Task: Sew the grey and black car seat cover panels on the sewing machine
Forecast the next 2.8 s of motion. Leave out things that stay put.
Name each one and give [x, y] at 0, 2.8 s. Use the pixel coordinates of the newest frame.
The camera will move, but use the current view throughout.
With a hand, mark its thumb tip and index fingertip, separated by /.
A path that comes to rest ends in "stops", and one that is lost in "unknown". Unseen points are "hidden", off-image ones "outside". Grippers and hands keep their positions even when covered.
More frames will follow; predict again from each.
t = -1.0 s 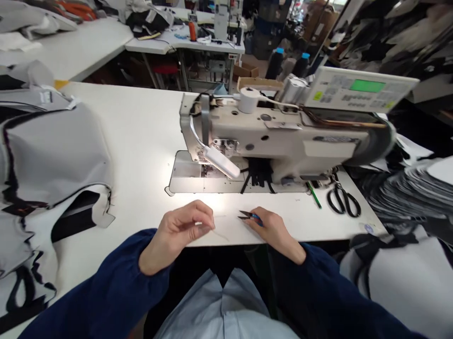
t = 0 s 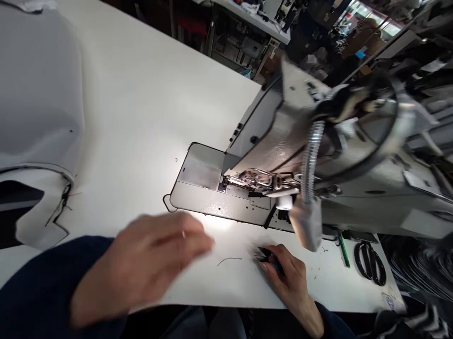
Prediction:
blue thread snips: [269, 258] [281, 251]
left hand: [195, 250]/[209, 256] [216, 177]/[209, 185]
right hand: [265, 259]/[262, 250] outside

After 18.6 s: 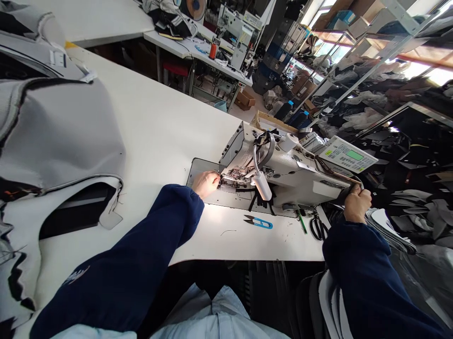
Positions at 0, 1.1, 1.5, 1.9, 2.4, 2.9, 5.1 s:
grey and black car seat cover: [53, 160] [53, 160] [53, 160] [53, 160] [53, 160] [53, 160] outside
thin sewing thread: [220, 178] [224, 182] [224, 185] [222, 182] [221, 179] [220, 203] hidden
left hand: [215, 178]/[217, 184] [218, 178]/[218, 184] [218, 178]/[219, 184] [218, 179]/[219, 183] [216, 178]/[216, 185] [211, 180]/[217, 179] [84, 330]/[54, 323]
right hand: [354, 188]/[352, 189] [229, 191]/[227, 188] [229, 192]/[226, 192] [225, 185]/[224, 187] [223, 182]/[222, 187] [229, 209]/[230, 214] unknown

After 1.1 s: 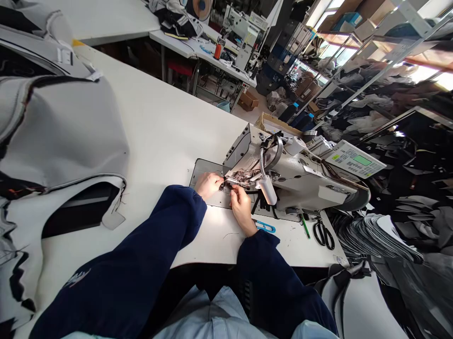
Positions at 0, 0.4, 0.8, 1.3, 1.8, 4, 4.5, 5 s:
grey and black car seat cover: [57, 158] [57, 158] [57, 158] [57, 158] [57, 158] outside [32, 223] outside
thin sewing thread: [227, 184] [227, 187] [225, 183] [224, 181] [223, 205] hidden hidden hidden
left hand: [221, 179]/[221, 185] [221, 180]/[222, 186] [221, 180]/[222, 184] [219, 179]/[219, 187] [215, 181]/[221, 180] [84, 332]/[55, 323] unknown
right hand: [232, 192]/[230, 189] [233, 194]/[229, 193] [228, 187]/[227, 188] [226, 184]/[225, 188] [233, 211]/[234, 217] unknown

